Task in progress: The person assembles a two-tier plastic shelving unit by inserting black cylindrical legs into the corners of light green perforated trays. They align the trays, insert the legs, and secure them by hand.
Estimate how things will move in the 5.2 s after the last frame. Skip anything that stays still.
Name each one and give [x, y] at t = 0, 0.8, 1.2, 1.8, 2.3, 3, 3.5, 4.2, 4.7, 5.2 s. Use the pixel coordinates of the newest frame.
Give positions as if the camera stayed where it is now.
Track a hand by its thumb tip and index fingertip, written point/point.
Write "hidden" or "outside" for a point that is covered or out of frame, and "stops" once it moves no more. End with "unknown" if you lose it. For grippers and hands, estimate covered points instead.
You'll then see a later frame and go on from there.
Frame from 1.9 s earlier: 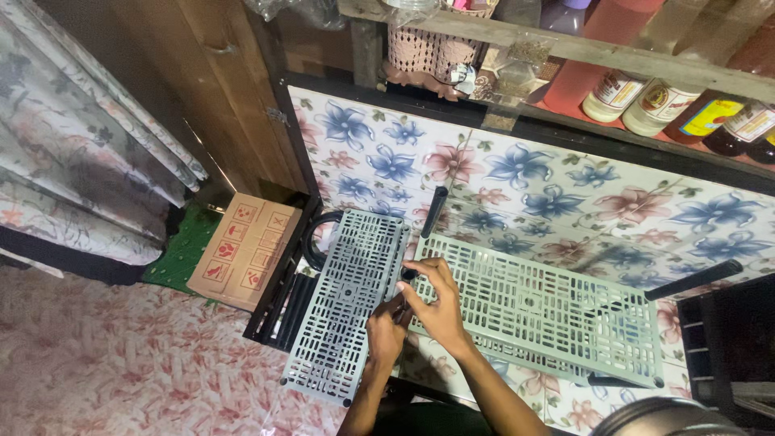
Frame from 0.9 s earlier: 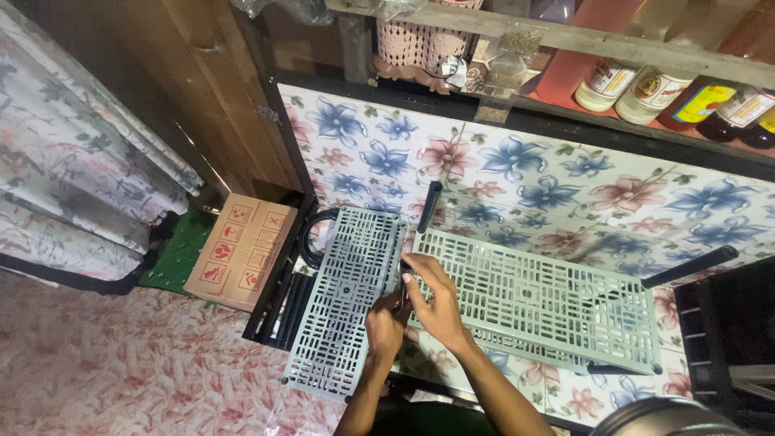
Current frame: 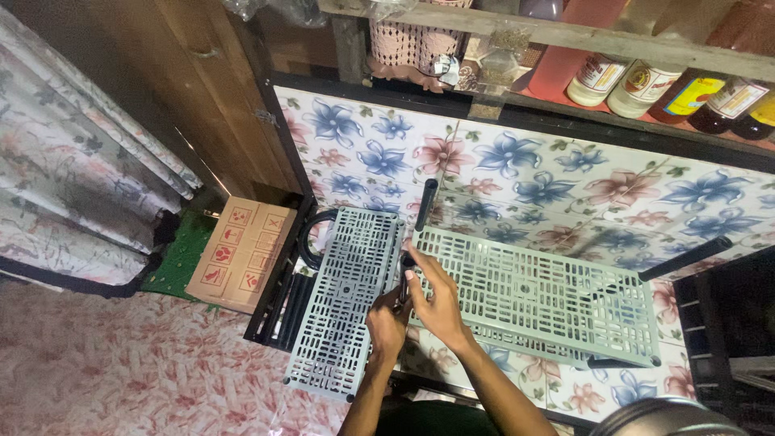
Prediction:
black cylindrical leg: [404, 283] [403, 281] [403, 283] [403, 280] [404, 278] [406, 279] [409, 276] [407, 274] [318, 299] [295, 305]
left hand: [411, 299]/[405, 287] [406, 298]/[405, 286] [406, 298]/[405, 286] [406, 299]/[403, 288] [407, 297]/[403, 287] [409, 300]/[404, 288] [413, 299]/[405, 285] [403, 296]/[395, 286] [315, 338]/[305, 332] [302, 323]/[273, 321]
right hand: [408, 275]/[409, 246] [400, 276]/[404, 250] [395, 275]/[404, 254] [395, 276]/[405, 249] [405, 270]/[407, 246] [407, 268]/[407, 245] [409, 267]/[428, 238] [417, 257]/[430, 231] [324, 261]/[320, 252] [297, 282]/[283, 262]

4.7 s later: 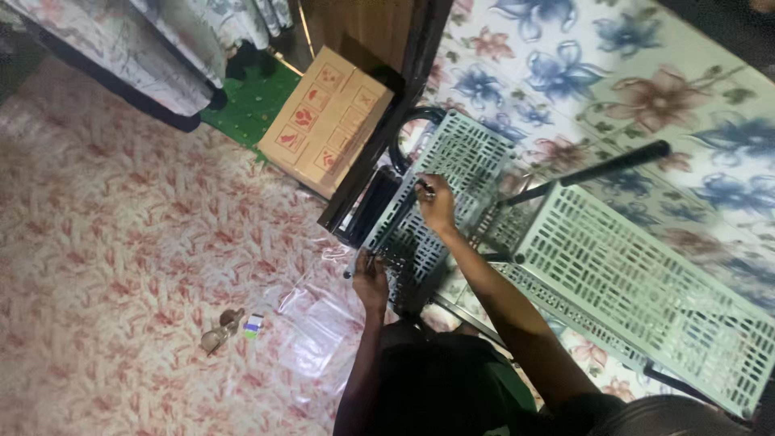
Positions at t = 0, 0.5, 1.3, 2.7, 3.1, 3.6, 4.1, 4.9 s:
black cylindrical leg: [396, 220] [365, 215] hidden hidden hidden hidden hidden hidden
black cylindrical leg: [613, 166] [613, 166] [613, 166] [602, 180] stops
left hand: [378, 257]/[368, 246] [367, 235]/[338, 222] [547, 237]/[547, 211] [564, 200]/[560, 184] [568, 198]/[568, 181] [570, 196]/[567, 180] [576, 198]/[569, 183] [576, 198]/[568, 184]
right hand: [418, 184]/[417, 171] [373, 191]/[365, 164] [575, 240]/[590, 220] [659, 174]/[682, 144] [657, 176]/[683, 148] [651, 180]/[692, 152] [657, 179]/[689, 149] [651, 174]/[693, 138]

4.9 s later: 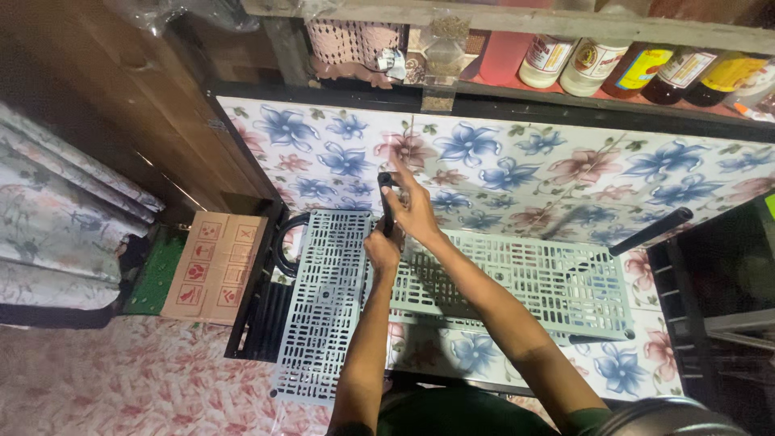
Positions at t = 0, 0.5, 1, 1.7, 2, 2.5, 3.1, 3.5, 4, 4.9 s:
right hand: [384, 191]/[393, 159] [383, 188]/[390, 167] [382, 192]/[388, 169] [381, 193]/[389, 172] [391, 185]/[403, 154] [386, 187]/[394, 164] [382, 191]/[388, 169] [385, 190]/[391, 164] [388, 186]/[391, 161] [376, 196]/[383, 175]

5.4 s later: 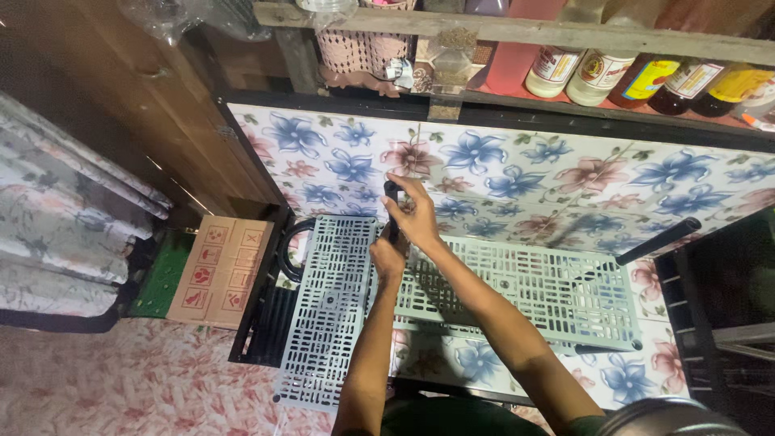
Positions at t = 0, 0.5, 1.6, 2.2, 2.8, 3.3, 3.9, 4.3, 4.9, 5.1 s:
right hand: [384, 200]/[389, 174] [390, 194]/[392, 170] [388, 198]/[396, 173] [387, 198]/[392, 179] [385, 200]/[392, 179] [390, 197]/[395, 173] [392, 194]/[395, 170] [391, 194]/[399, 172] [387, 198]/[396, 176] [394, 193]/[404, 165]

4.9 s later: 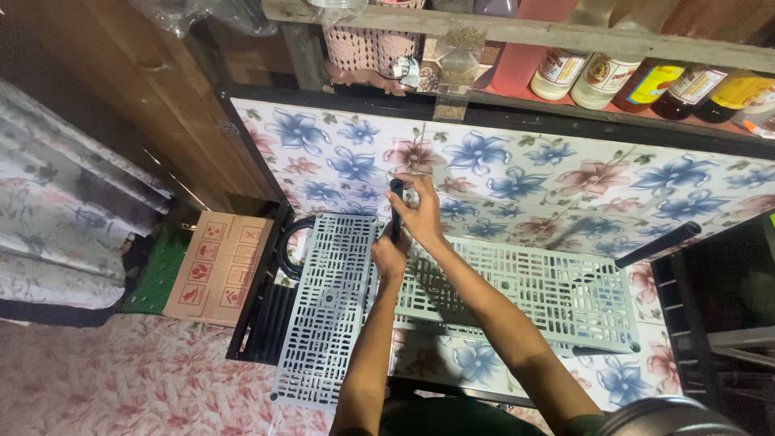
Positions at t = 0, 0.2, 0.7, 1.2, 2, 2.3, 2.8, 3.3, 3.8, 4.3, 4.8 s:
black cylindrical leg: [396, 211] [398, 209] [396, 211] [396, 209] [399, 209] [398, 208] [400, 208] [400, 206] [383, 209] [287, 301] [279, 310]
left hand: [403, 232]/[396, 219] [403, 232]/[396, 220] [402, 232]/[396, 220] [403, 230]/[397, 219] [402, 230]/[397, 221] [402, 230]/[397, 221] [403, 230]/[398, 221] [404, 232]/[398, 222] [372, 243]/[360, 231] [294, 328]/[266, 334] [307, 331]/[281, 320]
right hand: [389, 196]/[398, 174] [397, 192]/[407, 163] [390, 195]/[398, 172] [389, 195]/[398, 173] [393, 191]/[403, 169] [396, 192]/[401, 169] [399, 191]/[405, 166] [404, 186]/[403, 167] [399, 178]/[398, 163] [293, 270]/[278, 252] [289, 296]/[278, 278]

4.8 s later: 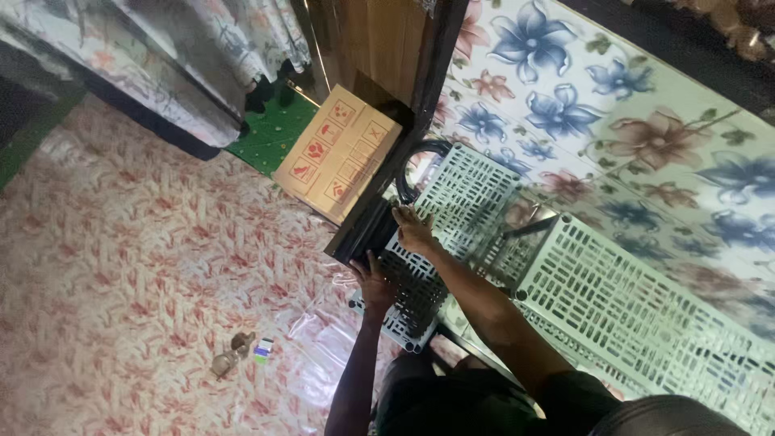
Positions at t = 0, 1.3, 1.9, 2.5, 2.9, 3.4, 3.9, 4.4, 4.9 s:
left hand: [400, 270]/[381, 248] [725, 373]/[733, 322] outside outside outside outside outside outside outside
right hand: [396, 226]/[390, 202] outside outside outside outside outside outside outside outside

